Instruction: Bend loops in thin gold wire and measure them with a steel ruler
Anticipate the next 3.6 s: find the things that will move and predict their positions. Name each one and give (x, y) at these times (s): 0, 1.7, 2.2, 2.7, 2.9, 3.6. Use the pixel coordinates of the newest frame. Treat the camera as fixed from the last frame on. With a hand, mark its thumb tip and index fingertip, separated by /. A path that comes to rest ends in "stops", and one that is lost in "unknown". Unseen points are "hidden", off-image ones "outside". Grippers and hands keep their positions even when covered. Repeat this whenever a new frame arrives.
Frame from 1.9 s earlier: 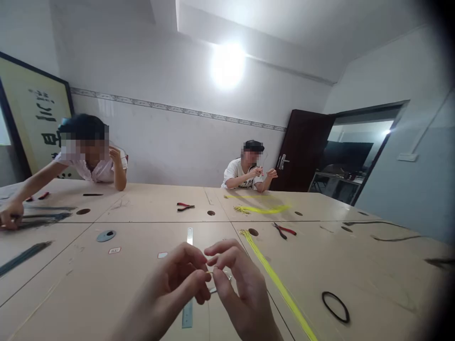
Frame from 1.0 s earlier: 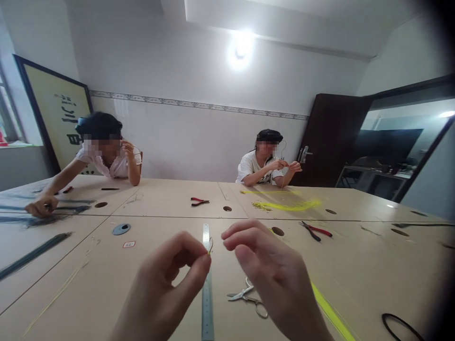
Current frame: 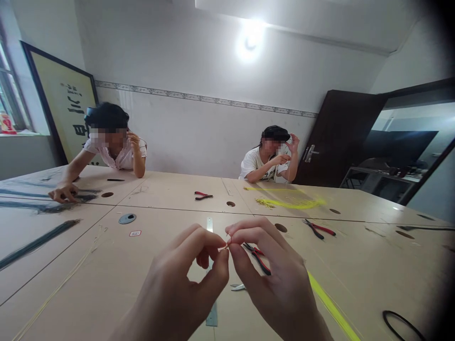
thin gold wire hook with trailing thread: (227, 245) (197, 229) (192, 222) (199, 229) (186, 223) (194, 222)
steel ruler: (211, 264) (211, 264) (211, 264) (211, 264) (207, 274) outside
left hand: (213, 246)/(219, 262) (181, 239)/(184, 255) (176, 234)/(180, 245) (186, 238)/(188, 252) (169, 234)/(173, 246) (175, 234)/(180, 240)

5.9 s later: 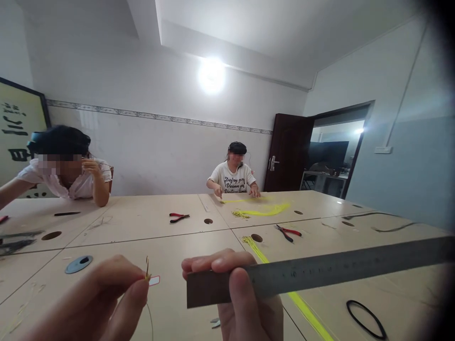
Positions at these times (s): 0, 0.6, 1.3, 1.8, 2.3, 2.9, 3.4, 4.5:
thin gold wire hook with trailing thread: hidden hidden (137, 247) (164, 259) (155, 277) (156, 283) (157, 293) (156, 305)
steel ruler: (327, 270) (258, 272) (193, 274) (210, 255) (235, 274) (227, 291) (221, 319) hidden

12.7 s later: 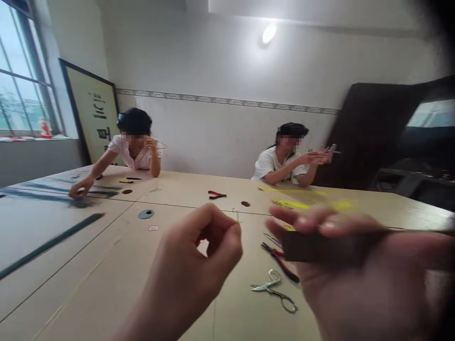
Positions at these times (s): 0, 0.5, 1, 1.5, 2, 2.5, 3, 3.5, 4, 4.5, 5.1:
thin gold wire hook with trailing thread: (237, 218) (237, 223) (242, 225) (244, 226) (245, 228) (249, 231) stops
steel ruler: (363, 247) hidden hidden hidden hidden hidden (409, 262) (413, 171) (399, 213) (402, 188) (400, 205)
left hand: (230, 226)/(233, 244) (226, 231)/(234, 247) (226, 230)/(233, 250) (230, 237)/(239, 254) (226, 237)/(235, 255) (227, 236)/(236, 259) (230, 236)/(239, 261) (236, 236)/(242, 260) (234, 234)/(236, 261) (257, 249)/(247, 262) (246, 241)/(241, 260)
right hand: (418, 222)/(317, 236) (369, 222)/(310, 240) (344, 228)/(307, 239) (325, 231)/(286, 244) (325, 235)/(295, 246) (325, 236)/(298, 245) (319, 229)/(305, 263) (268, 226)/(253, 226) (256, 232)/(251, 243) (257, 233)/(256, 250) (256, 237)/(254, 252)

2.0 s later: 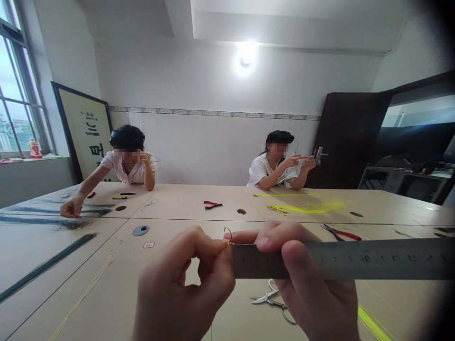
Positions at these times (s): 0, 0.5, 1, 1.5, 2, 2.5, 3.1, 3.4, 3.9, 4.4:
thin gold wire hook with trailing thread: (230, 239) (232, 241) (232, 241) (234, 241) (234, 240) (235, 244) (234, 244) (232, 242) (228, 241) (234, 250)
steel ruler: (348, 260) (341, 261) (348, 257) (348, 182) (349, 216) (348, 194) (348, 209) (351, 212) (359, 250) (353, 261)
left hand: (213, 249)/(220, 265) (213, 248)/(220, 269) (215, 248)/(223, 271) (222, 247)/(227, 270) (221, 246)/(223, 271) (242, 258)/(232, 271) (232, 252)/(228, 271) (231, 251)/(225, 269) (224, 252)/(226, 271) (224, 253)/(228, 275)
right hand: (289, 240)/(263, 252) (288, 241)/(265, 251) (287, 235)/(275, 267) (246, 236)/(236, 236) (241, 241)/(236, 252) (240, 243)/(241, 259) (240, 246)/(239, 261) (242, 242)/(241, 259) (307, 230)/(294, 245) (291, 233)/(279, 255)

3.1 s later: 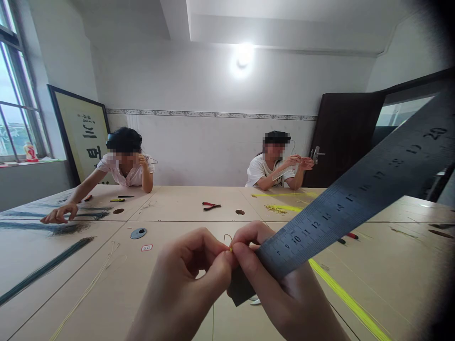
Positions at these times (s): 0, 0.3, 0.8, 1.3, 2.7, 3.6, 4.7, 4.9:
steel ruler: (341, 207) (344, 209) (351, 246) (345, 257) (342, 258) (342, 259) (347, 258) (348, 257)
left hand: (229, 252)/(225, 271) (227, 251)/(222, 270) (220, 252)/(222, 272) (219, 253)/(223, 276) (219, 255)/(226, 276) (214, 253)/(225, 275) (210, 253)/(223, 271) (210, 255)/(223, 268)
right hand: (235, 246)/(234, 261) (238, 242)/(237, 259) (300, 228)/(288, 243) (284, 231)/(274, 254) (278, 233)/(275, 256) (278, 233)/(272, 258) stops

